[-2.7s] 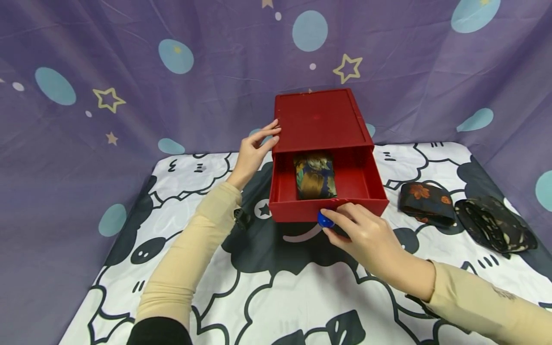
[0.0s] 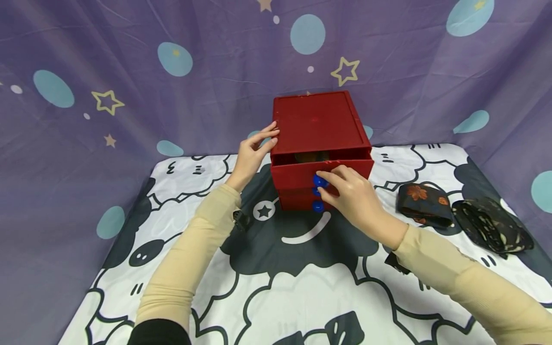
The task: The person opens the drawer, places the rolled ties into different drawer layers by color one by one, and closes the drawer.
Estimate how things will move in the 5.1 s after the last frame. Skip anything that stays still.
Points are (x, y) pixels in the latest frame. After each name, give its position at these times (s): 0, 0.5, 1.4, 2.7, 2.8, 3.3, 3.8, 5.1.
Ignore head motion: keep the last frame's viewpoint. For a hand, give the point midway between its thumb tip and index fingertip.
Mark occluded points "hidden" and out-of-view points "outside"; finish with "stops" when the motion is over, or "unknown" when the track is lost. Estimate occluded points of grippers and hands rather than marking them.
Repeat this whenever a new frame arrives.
right hand: (312, 183) (311, 178) (310, 172) (311, 171) (312, 171) (316, 179) (315, 190) (311, 192)

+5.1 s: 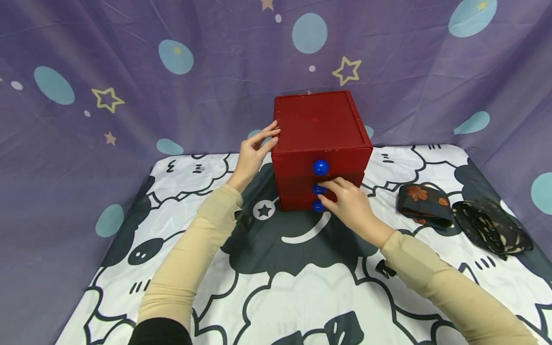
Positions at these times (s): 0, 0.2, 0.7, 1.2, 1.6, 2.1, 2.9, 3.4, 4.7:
red drawer with blue knob: (318, 186) (318, 186) (318, 185) (318, 185) (318, 185) (318, 187) (319, 192) (320, 194) (322, 200)
right hand: (312, 191) (311, 191) (310, 190) (311, 190) (311, 190) (310, 194) (311, 201) (312, 206) (314, 220)

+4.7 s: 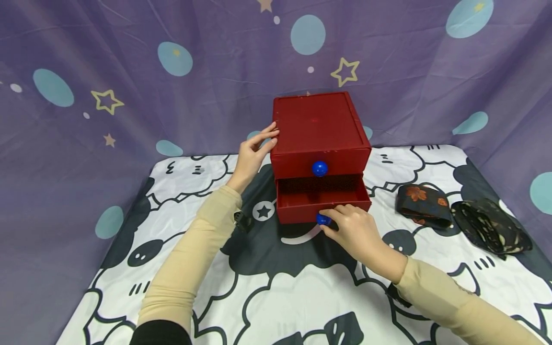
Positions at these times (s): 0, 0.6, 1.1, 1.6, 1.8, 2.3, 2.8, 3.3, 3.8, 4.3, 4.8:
red drawer with blue knob: (321, 200) (322, 204) (322, 207) (323, 210) (323, 210) (323, 213) (324, 216) stops
right hand: (314, 220) (314, 227) (315, 233) (316, 240) (316, 242) (317, 247) (317, 252) (317, 257) (315, 258) (318, 262) (318, 262)

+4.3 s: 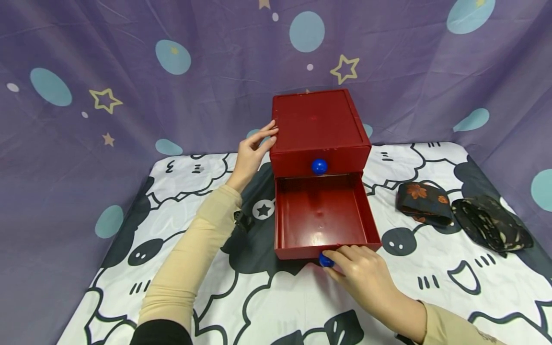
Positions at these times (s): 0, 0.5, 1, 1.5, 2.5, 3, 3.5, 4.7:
right hand: (317, 261) (317, 261) (318, 262) (318, 260) (344, 258) (364, 249) (381, 226) (401, 201)

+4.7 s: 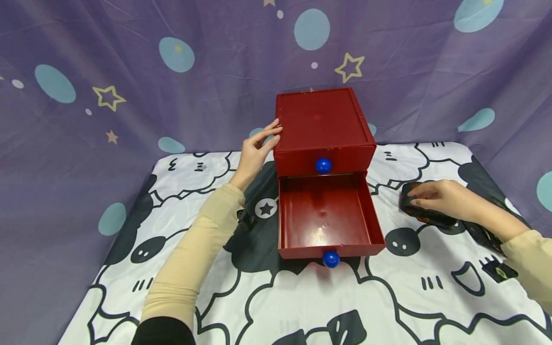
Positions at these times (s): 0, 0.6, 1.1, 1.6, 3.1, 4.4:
right hand: (405, 201) (410, 194) (414, 190) (416, 186) (413, 191) (411, 192)

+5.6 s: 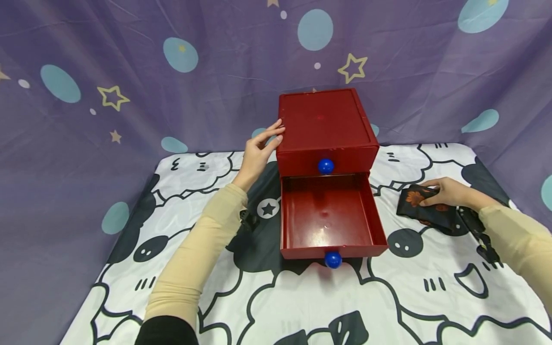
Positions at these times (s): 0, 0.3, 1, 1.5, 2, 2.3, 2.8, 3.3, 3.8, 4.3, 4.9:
dark tie with orange flowers: (427, 208) (427, 207) (429, 205) (431, 203) (430, 202) (430, 200) (428, 199) (423, 198) (414, 198) (398, 201) (371, 207)
right hand: (413, 195) (414, 195) (419, 192) (421, 189) (420, 189) (420, 185) (419, 182) (416, 179) (407, 178) (389, 180) (362, 186)

